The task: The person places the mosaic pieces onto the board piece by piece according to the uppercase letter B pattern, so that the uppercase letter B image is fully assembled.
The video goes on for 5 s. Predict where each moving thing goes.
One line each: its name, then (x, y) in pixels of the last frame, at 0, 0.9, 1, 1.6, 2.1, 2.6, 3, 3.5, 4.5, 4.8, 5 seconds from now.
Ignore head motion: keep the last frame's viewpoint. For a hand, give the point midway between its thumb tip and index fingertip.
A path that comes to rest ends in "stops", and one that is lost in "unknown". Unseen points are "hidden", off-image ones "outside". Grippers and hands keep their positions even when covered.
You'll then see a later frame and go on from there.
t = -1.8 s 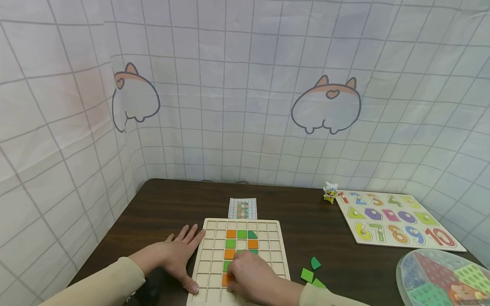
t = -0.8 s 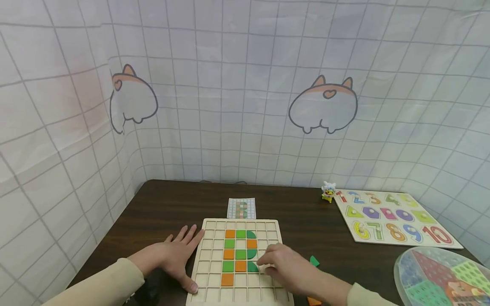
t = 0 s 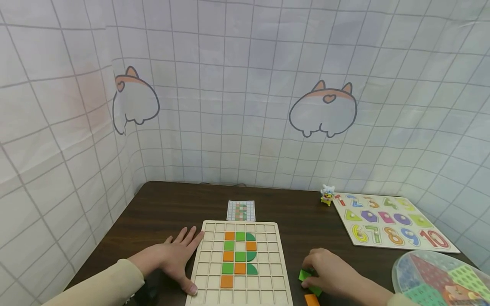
light green square tile: (305, 276) (299, 273) (292, 271) (240, 295) (228, 297) stops
right hand: (300, 275) (294, 273) (288, 273) (242, 291) (230, 296) (228, 295) (230, 295) (228, 295) (272, 269) (294, 273) (299, 281)

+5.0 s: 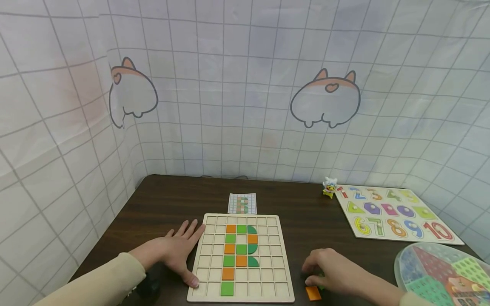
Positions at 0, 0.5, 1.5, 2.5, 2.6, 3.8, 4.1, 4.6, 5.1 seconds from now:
orange square tile: (313, 293) (313, 293) (282, 276) (240, 288) stops
right hand: (300, 274) (306, 289) (278, 275) (240, 287) (240, 287) (245, 283) (269, 266) (283, 279) (284, 282)

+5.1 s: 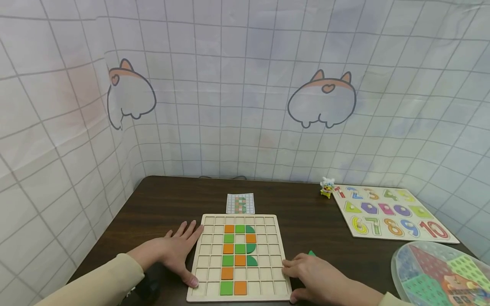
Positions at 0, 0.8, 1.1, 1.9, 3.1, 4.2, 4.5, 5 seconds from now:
light green square tile: (318, 280) (318, 280) (318, 281) (285, 272) (253, 274) stops
right hand: (282, 281) (313, 278) (313, 278) (282, 271) (253, 273) (263, 264) (286, 250) (306, 252)

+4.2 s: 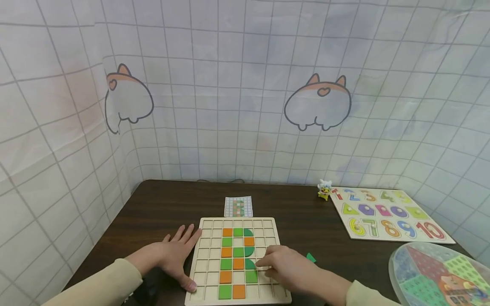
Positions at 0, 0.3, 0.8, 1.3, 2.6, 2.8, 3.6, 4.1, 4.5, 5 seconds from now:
dark green quarter-circle tile: (311, 258) (311, 258) (310, 259) (309, 259) hidden hidden (273, 261) (261, 267) (263, 262) (261, 273)
right hand: (261, 266) (284, 253) (304, 254) (305, 256) (291, 260) (283, 259) (271, 257) (259, 261) (260, 257) (260, 264)

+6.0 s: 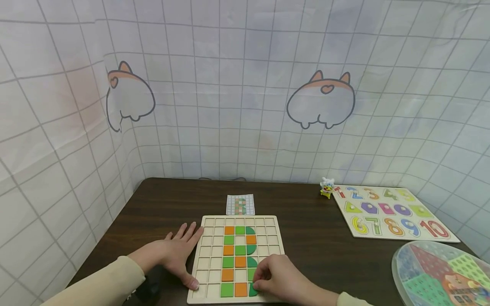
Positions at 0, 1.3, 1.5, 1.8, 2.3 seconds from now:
right hand: (253, 282) (257, 285) (256, 284) (256, 284) (262, 277)

